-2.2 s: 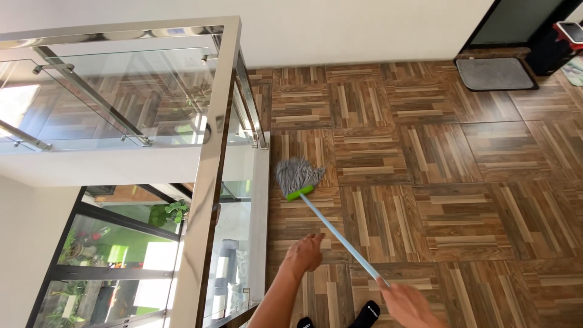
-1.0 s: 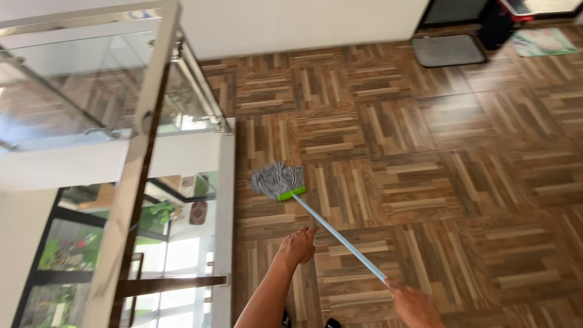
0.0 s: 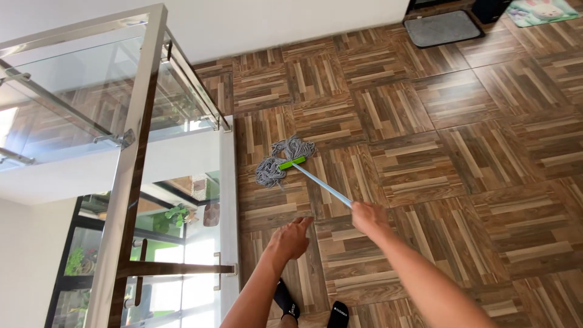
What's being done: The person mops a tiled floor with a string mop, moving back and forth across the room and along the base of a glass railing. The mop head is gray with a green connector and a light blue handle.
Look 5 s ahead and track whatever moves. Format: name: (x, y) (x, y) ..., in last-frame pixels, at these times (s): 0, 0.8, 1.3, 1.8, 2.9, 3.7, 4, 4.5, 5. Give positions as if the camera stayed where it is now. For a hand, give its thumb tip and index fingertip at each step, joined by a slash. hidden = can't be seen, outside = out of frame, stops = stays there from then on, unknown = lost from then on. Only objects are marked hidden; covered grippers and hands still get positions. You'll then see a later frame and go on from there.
gray string mop with green connector and light blue handle: (292, 163) (306, 177) (301, 171) hidden (297, 211) (248, 204) (242, 208) (230, 216) (313, 251)
left hand: (303, 239)/(310, 219) (309, 236)/(315, 221) (295, 249)/(298, 233) (329, 242)/(333, 229) (311, 248)/(315, 232) (228, 303)/(236, 284) (249, 299)/(260, 282) (234, 323)/(249, 303) outside
right hand: (353, 209)/(355, 214) (371, 233)/(367, 235) (368, 247)/(365, 244) unknown

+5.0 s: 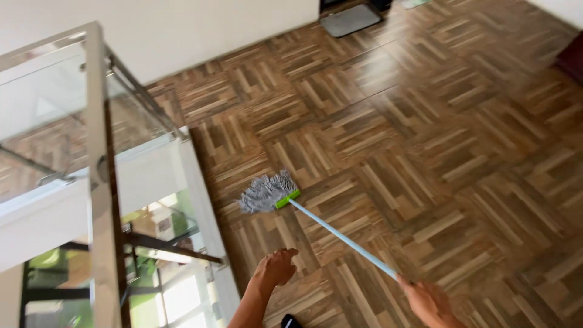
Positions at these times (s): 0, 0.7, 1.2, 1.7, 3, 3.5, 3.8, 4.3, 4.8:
gray string mop with green connector and light blue handle: (288, 199) (316, 184) (295, 122) (329, 152) (379, 125) (363, 88) (353, 71) (382, 110) (421, 102)
left hand: (291, 265)/(297, 250) (350, 245)/(357, 231) (293, 193)/(296, 184) (335, 178)/(341, 172) (419, 159)/(423, 150) (397, 138)/(399, 128) (382, 110)/(382, 100) (434, 119)/(435, 111) (476, 133)/(475, 123)
right hand: (415, 293)/(397, 273) (384, 262)/(382, 274) (349, 182)/(346, 181) (403, 221)/(414, 236) (469, 185)/(462, 182) (401, 138)/(398, 138) (393, 105)/(393, 108) (494, 167)/(481, 158) (519, 153)/(504, 153)

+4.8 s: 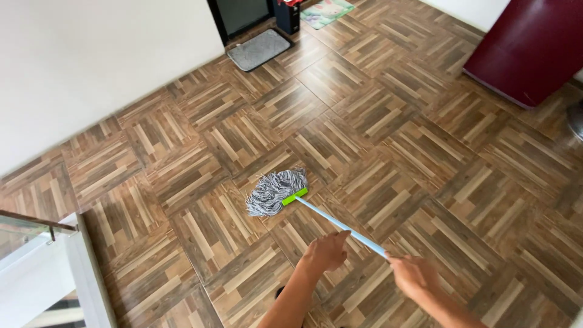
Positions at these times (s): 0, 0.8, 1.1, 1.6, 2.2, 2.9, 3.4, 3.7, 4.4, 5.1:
gray string mop with green connector and light blue handle: (295, 197) (285, 164) (323, 193) (327, 180) (291, 127) (356, 161) (353, 146) (338, 126) (404, 156) (380, 94)
left hand: (345, 253)/(348, 231) (341, 231)/(351, 210) (398, 271)/(410, 242) (388, 254)/(394, 236) (330, 193)/(331, 175) (392, 197)/(393, 176) (391, 205)/(392, 184) (364, 202)/(364, 184) (414, 184)/(422, 170) (422, 155)/(423, 140)
right hand: (400, 263)/(389, 256) (377, 231)/(376, 229) (449, 267)/(438, 255) (418, 258)/(420, 266) (343, 152)/(344, 156) (476, 207)/(464, 200) (420, 197)/(415, 193) (384, 172)/(387, 173) (550, 263)/(536, 246) (451, 147)/(436, 142)

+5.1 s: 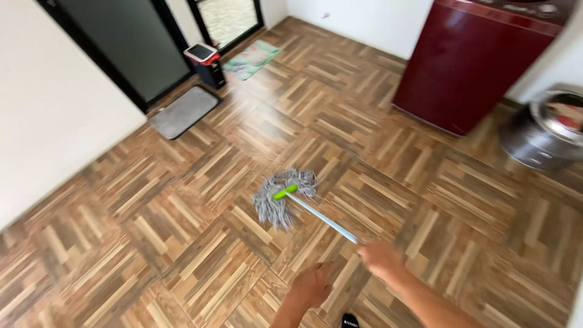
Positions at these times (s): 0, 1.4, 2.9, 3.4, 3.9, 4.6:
gray string mop with green connector and light blue handle: (286, 191) (329, 245) (367, 266) (380, 291) (356, 319) (346, 319)
left hand: (331, 288)/(332, 261) outside/(367, 321) outside outside outside outside
right hand: (371, 252)/(356, 242) outside outside outside outside outside

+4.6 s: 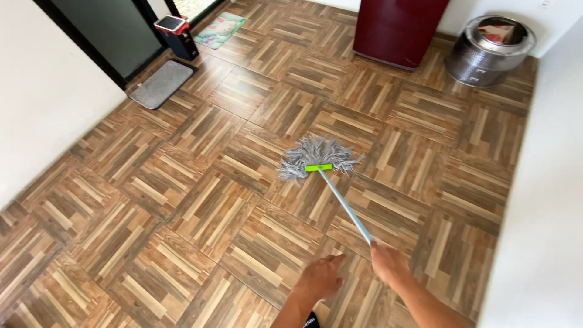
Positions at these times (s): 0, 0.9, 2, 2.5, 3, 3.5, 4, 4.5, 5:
gray string mop with green connector and light blue handle: (319, 168) (283, 211) (313, 186) (328, 174) (340, 209) (372, 278) (366, 197) (363, 187) (401, 281)
left hand: (342, 279)/(345, 253) (362, 307)/(370, 281) (362, 287)/(374, 264) (330, 291)/(344, 266) outside/(366, 314) outside (370, 324)/(388, 300) (363, 291)/(378, 266) outside
right hand: (374, 250)/(373, 244) (376, 300)/(372, 301) unknown

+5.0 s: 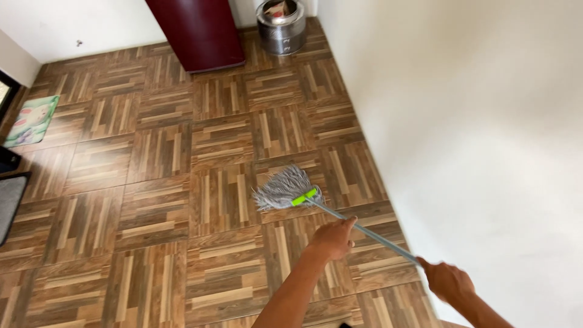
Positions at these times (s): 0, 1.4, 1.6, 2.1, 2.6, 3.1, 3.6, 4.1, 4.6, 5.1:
gray string mop with green connector and light blue handle: (305, 198) (307, 135) (323, 155) (378, 205) (367, 148) (353, 100) (391, 148) (378, 116) (366, 87) (347, 57)
left hand: (351, 243)/(354, 216) (327, 208)/(334, 191) (363, 222)/(368, 204) (458, 267)/(467, 245) (404, 219)/(410, 202) (373, 165)/(375, 152) (446, 196)/(450, 180) (473, 195)/(479, 179) (391, 132)/(393, 119) (364, 103)/(366, 92)
right hand: (436, 272)/(416, 254) (369, 209)/(364, 195) (410, 251)/(398, 231) outside/(476, 322) (414, 233)/(407, 218) (401, 161)/(396, 153) (482, 247)/(469, 230) unknown

